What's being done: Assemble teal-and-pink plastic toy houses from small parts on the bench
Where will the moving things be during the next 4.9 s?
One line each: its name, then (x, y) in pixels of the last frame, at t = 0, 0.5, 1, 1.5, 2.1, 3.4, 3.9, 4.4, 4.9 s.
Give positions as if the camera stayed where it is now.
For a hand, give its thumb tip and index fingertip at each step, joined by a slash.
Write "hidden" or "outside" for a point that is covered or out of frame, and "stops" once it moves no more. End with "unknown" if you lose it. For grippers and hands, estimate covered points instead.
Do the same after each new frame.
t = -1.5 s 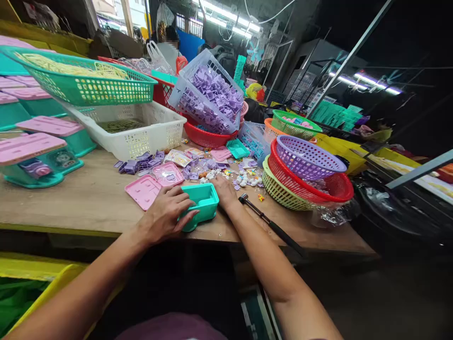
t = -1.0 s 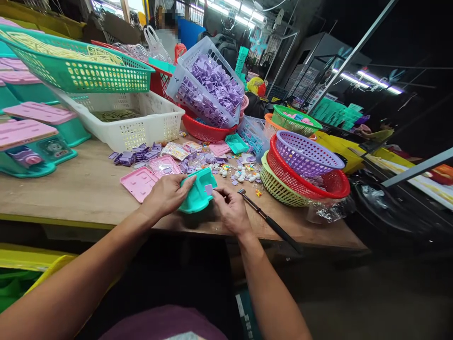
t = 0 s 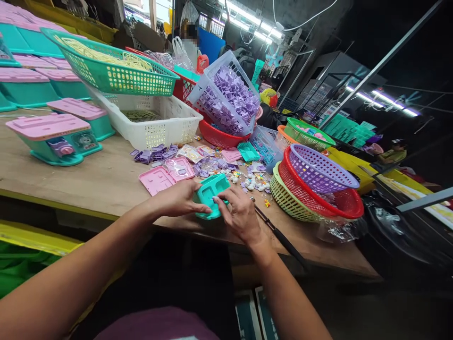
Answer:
purple toy dispenser housing: hidden hidden hidden hidden hidden (241, 213) (239, 212) (226, 203) (218, 212)
left hand: (213, 211)/(209, 204) (217, 212)/(205, 210) (215, 208)/(200, 207) (216, 209)/(202, 207) (214, 210)/(219, 202) (205, 209)/(202, 205) (207, 210)/(205, 205) (214, 209)/(215, 206) (211, 212)/(209, 213)
right hand: (217, 197)/(216, 199) (216, 199)/(216, 202) (216, 199)/(214, 203) (216, 198)/(216, 202) (227, 204)/(224, 202) (239, 217)/(237, 210) (236, 217)/(237, 212) (222, 208)/(225, 196) (221, 216)/(218, 204)

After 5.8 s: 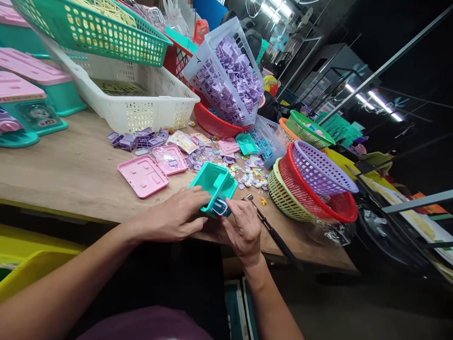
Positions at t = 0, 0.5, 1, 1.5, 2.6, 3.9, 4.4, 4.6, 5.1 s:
teal toy house body: (214, 187) (219, 189) (218, 191) (219, 192) (216, 199) (215, 194) (213, 196) (213, 192) (216, 195)
purple toy dispenser housing: (219, 207) (227, 216) (227, 218) (221, 216) (208, 215) (206, 207) (206, 207) (204, 204) (208, 203)
left hand: (205, 217)/(211, 216) (223, 210)/(217, 215) (221, 209)/(218, 214) (228, 229)/(215, 216) (204, 226)/(195, 210) (208, 214)/(194, 206) (202, 214)/(193, 204) (199, 210)/(192, 201) (201, 216)/(195, 209)
right hand: (225, 216)/(223, 200) (226, 223)/(230, 210) (225, 223)/(229, 213) (221, 224)/(224, 214) (211, 223)/(213, 206) (209, 213)/(212, 205) (206, 214)/(213, 201) (206, 212)/(214, 200) (209, 220)/(213, 208)

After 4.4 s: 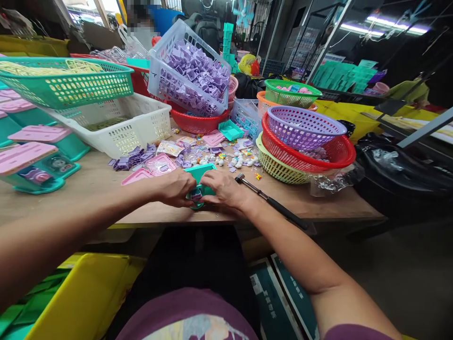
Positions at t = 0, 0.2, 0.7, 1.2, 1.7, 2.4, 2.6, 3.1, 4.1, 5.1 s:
teal toy house body: (200, 182) (200, 179) (203, 181) (200, 178) (208, 172) (210, 170) (199, 171) (199, 170) (196, 168) (200, 180)
purple toy dispenser housing: (197, 194) (195, 191) (198, 189) (201, 187) (204, 185) (212, 183) (201, 179) (200, 179) (200, 175) (199, 193)
small blue knob: hidden hidden hidden hidden hidden hidden (220, 182) (220, 183) (204, 176) (199, 195)
left hand: (195, 200)/(185, 193) (193, 198)/(184, 191) (195, 202)/(189, 197) (192, 198)/(189, 193) (211, 191)/(202, 187) (212, 193)/(202, 187) (206, 189)/(191, 187) (207, 187)/(190, 185) (204, 182)/(191, 182) (201, 199)/(193, 195)
right hand: (198, 198)/(202, 187) (197, 197)/(202, 185) (202, 203)/(202, 192) (196, 200)/(200, 188) (239, 156)/(235, 157) (237, 151)/(236, 152) (224, 175)/(220, 178) (221, 182)/(221, 185) (209, 177)/(204, 179) (201, 200)/(194, 166)

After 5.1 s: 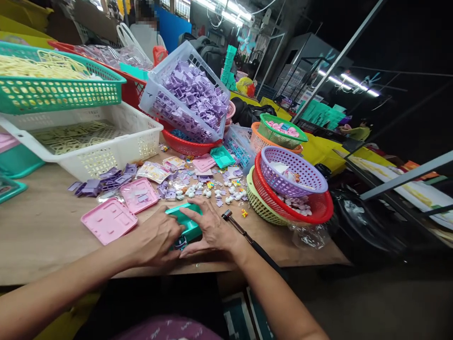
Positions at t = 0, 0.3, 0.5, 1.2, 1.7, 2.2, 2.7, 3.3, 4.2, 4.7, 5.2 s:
teal toy house body: (184, 225) (195, 210) (196, 208) (179, 232) (187, 237) (185, 236) (179, 237) (178, 233) (175, 234) (179, 236) (179, 237)
purple toy dispenser housing: (180, 243) hidden hidden hidden hidden (170, 239) (172, 247) (170, 241) (169, 243) (173, 248) (175, 250)
small blue knob: (180, 245) hidden hidden hidden hidden hidden (174, 248) (173, 240) (171, 242) (175, 249) (177, 250)
clear plastic window panel: hidden hidden hidden hidden hidden (214, 185) (211, 204) (213, 195) (202, 238) (212, 222) (207, 228)
left hand: (182, 249)/(173, 240) (201, 235)/(189, 224) (198, 222)/(195, 221) (183, 226)/(179, 225) (198, 235)/(189, 218) (197, 238)/(191, 229) (195, 234)/(182, 229) (191, 230)/(185, 224) (187, 231)/(185, 227) (190, 237)/(188, 231) (190, 238)/(187, 230)
right hand: (182, 254)/(179, 211) (207, 196)/(204, 191) (217, 190)/(213, 188) (190, 224)/(190, 219) (223, 186)/(218, 185) (211, 190)/(217, 181) (205, 208)/(207, 202) (207, 198)/(206, 196) (201, 238)/(194, 233) (208, 220)/(206, 223) (207, 224)/(204, 228)

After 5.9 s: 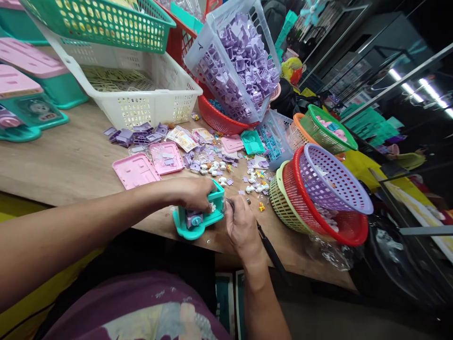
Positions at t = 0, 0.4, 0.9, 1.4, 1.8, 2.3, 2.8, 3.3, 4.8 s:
teal toy house body: (200, 210) (199, 210) (198, 209) (200, 206) (198, 208) (200, 210) (199, 210) (200, 211) (195, 193)
small blue knob: (197, 221) (194, 222) (190, 220) (193, 213) (193, 218) (195, 225) (195, 225) (198, 225) hidden
clear plastic window panel: (229, 205) (226, 212) (215, 212) (229, 225) (233, 211) (234, 213) (233, 217) (230, 214) hidden
left hand: (210, 213)/(207, 206) (215, 226)/(207, 208) (217, 227)/(207, 211) (225, 214)/(206, 207) (213, 209)/(205, 206) stops
right hand: (230, 204)/(224, 206) (220, 216)/(224, 201) (218, 227)/(214, 206) (228, 223)/(227, 229) (233, 208)/(229, 202) (233, 211)/(229, 207) (230, 214)/(230, 209) (228, 213)/(226, 209) (198, 214)/(204, 199)

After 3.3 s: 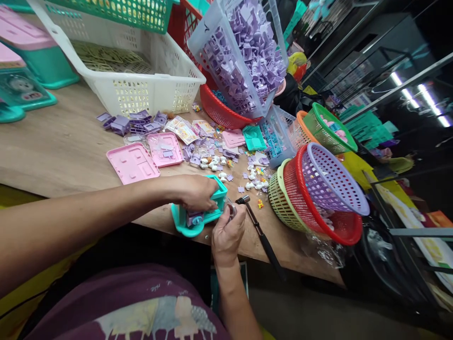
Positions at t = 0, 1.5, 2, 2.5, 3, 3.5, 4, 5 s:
teal toy house body: (200, 206) (195, 188) (194, 187) (198, 184) (192, 192) stops
purple toy dispenser housing: (194, 219) hidden hidden hidden (173, 199) (174, 201) (174, 201) hidden
small blue knob: (197, 220) hidden hidden hidden (173, 203) (172, 204) (172, 204) hidden
clear plastic window panel: (230, 211) hidden hidden hidden (195, 208) (194, 210) hidden hidden
right hand: (229, 210)/(227, 205) (197, 209)/(204, 195) (199, 211)/(206, 197) (197, 208)/(207, 195) (212, 180)/(211, 176) (253, 196)/(253, 193) (153, 63)/(152, 71) (152, 49)/(147, 55)

